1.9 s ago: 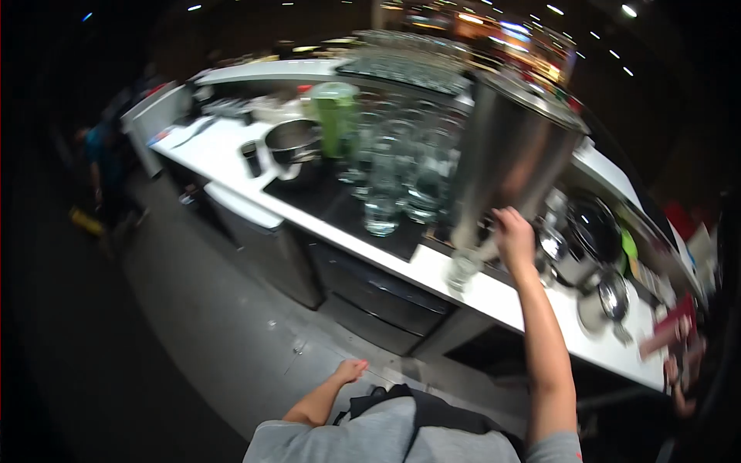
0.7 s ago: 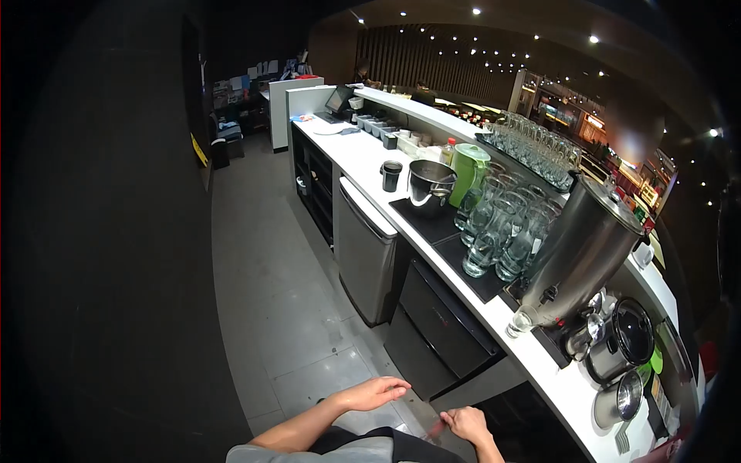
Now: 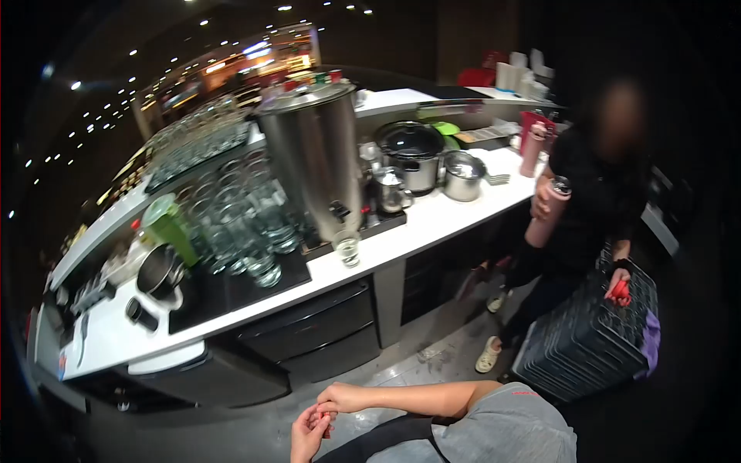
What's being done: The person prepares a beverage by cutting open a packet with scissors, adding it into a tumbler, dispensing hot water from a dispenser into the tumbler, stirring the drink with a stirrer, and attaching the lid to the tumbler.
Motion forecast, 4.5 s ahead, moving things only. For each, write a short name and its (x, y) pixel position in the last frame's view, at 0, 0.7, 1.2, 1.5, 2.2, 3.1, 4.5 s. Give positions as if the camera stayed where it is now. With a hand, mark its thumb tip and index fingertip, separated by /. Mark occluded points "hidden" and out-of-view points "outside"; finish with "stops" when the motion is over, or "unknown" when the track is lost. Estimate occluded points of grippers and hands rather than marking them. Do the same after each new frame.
red stick packet: (318, 411) (335, 330) (380, 265) (464, 239) (544, 186) (572, 148) (570, 135)
left hand: (324, 415)/(324, 406) (334, 334)/(335, 331) (377, 268)/(382, 266) (463, 241)/(464, 242) (543, 183)/(545, 183) (572, 146)/(572, 148) (569, 134)/(570, 136)
right hand: (318, 412)/(323, 414) (339, 330)/(347, 326) (385, 259)/(391, 263) (471, 236)/(471, 240) (567, 210)/(566, 214) (590, 133)/(589, 132) (557, 100)/(556, 97)

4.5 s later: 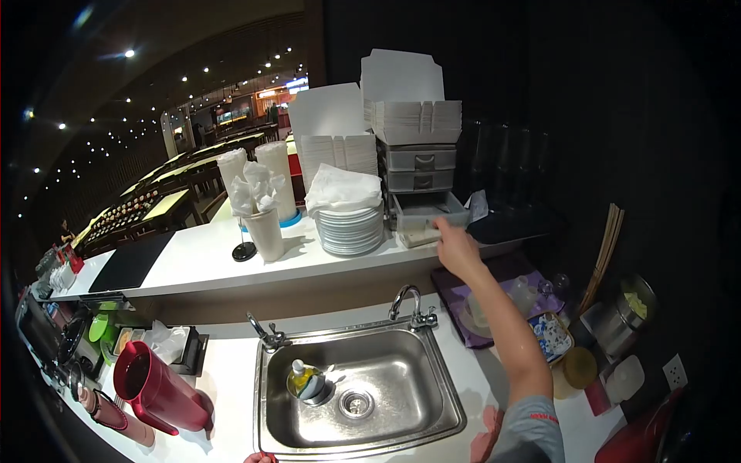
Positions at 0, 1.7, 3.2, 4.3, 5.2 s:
red stick packet: (266, 457) hidden outside outside outside

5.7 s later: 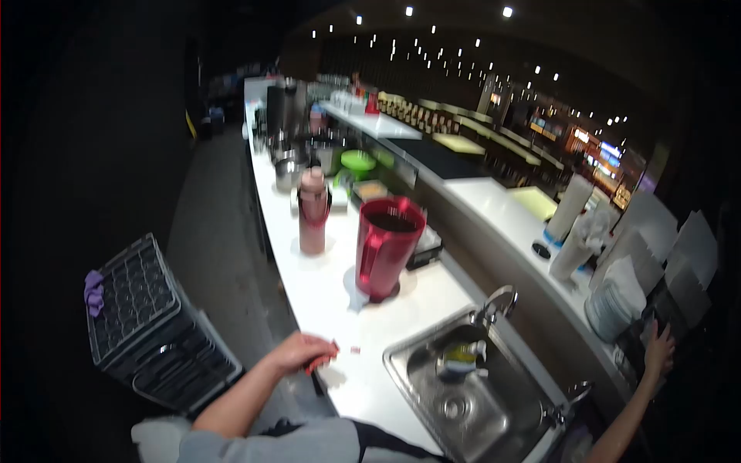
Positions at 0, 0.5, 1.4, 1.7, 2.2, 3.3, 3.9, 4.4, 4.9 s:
red stick packet: (321, 359) (295, 344) (188, 265) (204, 233) (226, 195) (202, 155) (188, 138) (206, 125) (220, 114)
left hand: (332, 348)/(334, 354) (301, 333)/(306, 338) (193, 256)/(197, 261) unknown
right hand: (662, 321)/(667, 333) (488, 346)/(486, 341) (374, 363)/(374, 360) unknown

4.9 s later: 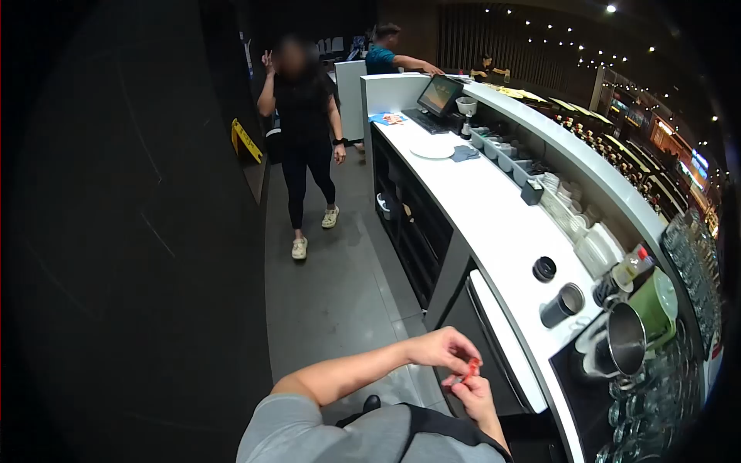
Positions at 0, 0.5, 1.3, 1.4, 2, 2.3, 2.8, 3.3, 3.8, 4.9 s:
red stick packet: (470, 370) (523, 311) (579, 297) (578, 299) (580, 300) (580, 299) (579, 305) hidden hidden (566, 300)
steel tumbler: (563, 306) (563, 306) (565, 306) (564, 307) (564, 313) (563, 312) (564, 311) (559, 316) (567, 312) (540, 308)
left hand: (465, 373)/(479, 364) (524, 301)/(529, 301) (576, 274)/(582, 273) (575, 273)/(580, 273) (571, 281)/(578, 279) (570, 282)/(575, 283) (569, 284)/(573, 284) (571, 295)/(580, 291) (568, 301)/(581, 276) (540, 305)/(568, 286)
right hand: (452, 386)/(446, 386) (520, 321)/(508, 319) (585, 301)/(584, 303) (581, 299)/(583, 302) (580, 300)/(582, 301) (581, 298)/(583, 299) (579, 305)/(582, 305) (581, 299)/(584, 304) (583, 300)/(584, 306) (574, 300)/(571, 305)

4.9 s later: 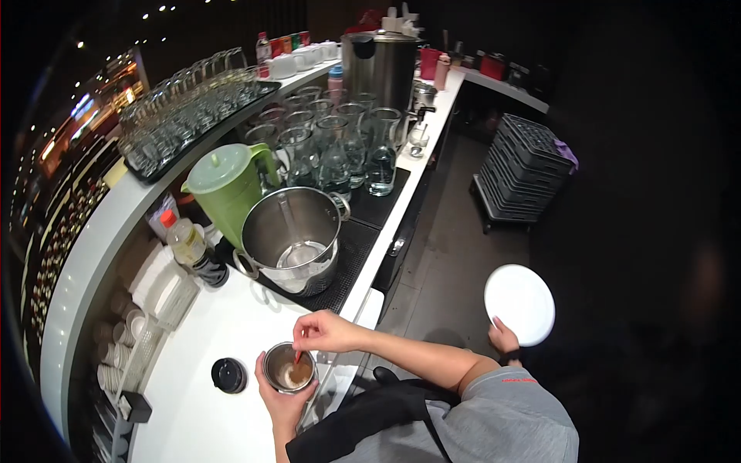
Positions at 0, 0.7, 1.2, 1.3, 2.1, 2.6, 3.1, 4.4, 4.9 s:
red stick packet: (298, 354) (353, 342) (461, 277) (481, 260) (572, 300) (592, 264) (577, 200) (499, 114) (496, 98)
steel tumbler: (289, 368) (338, 357) (440, 297) (455, 289) (539, 270) (578, 229) (564, 176) (481, 87) (479, 74)
left hand: (316, 383)/(264, 353) (362, 375)/(316, 337) (457, 316)/(422, 280) (470, 307)/(437, 272) (543, 286)/(534, 254) (583, 240)/(574, 220) (569, 183)/(560, 169) (485, 92)/(477, 83) (481, 78)/(476, 70)
right hand: (294, 342)/(298, 342) (353, 330)/(353, 328) (467, 258)/(466, 261) (485, 245)/(483, 247) (577, 279)/(576, 281) (598, 248)/(598, 253) (581, 197)/(582, 197) (500, 114)/(501, 113) (496, 98)/(497, 97)

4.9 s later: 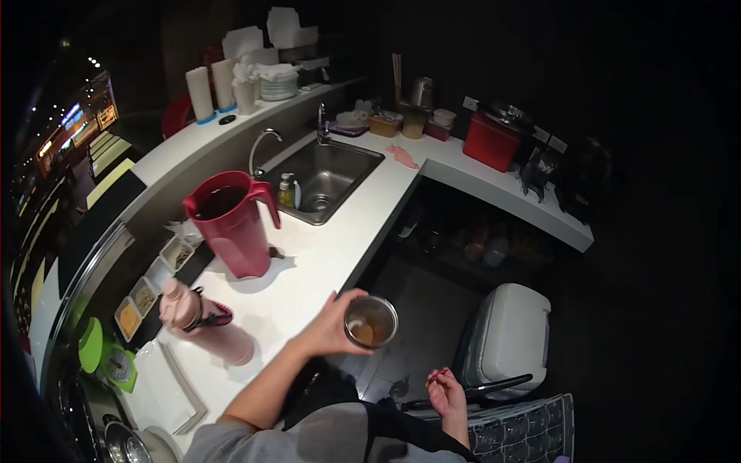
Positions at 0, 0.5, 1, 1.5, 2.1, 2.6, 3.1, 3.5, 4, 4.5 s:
red stick packet: (437, 376) (448, 289) hidden hidden hidden hidden hidden hidden hidden hidden
steel tumbler: (369, 323) (419, 185) (367, 161) (423, 241) (459, 301) (450, 299) (439, 230) (449, 153) (464, 132) (464, 147)
left hand: (369, 354)/(365, 293) (418, 203)/(416, 169) (380, 175)/(354, 153) (434, 231)/(412, 250) (463, 286)/(456, 319) (454, 289)/(445, 315) (451, 226)/(422, 234) (466, 158)/(431, 148) (441, 113)/(426, 95) (249, 57)/(238, 62)
right hand: (439, 377)/(445, 372) (455, 286)/(454, 284) (409, 223)/(408, 221) (400, 250)/(400, 251) (363, 275)/(360, 275) (362, 275)/(351, 276) (421, 241)/(414, 244) (463, 176)/(448, 173) (465, 140)/(461, 131) (456, 152)/(461, 148)

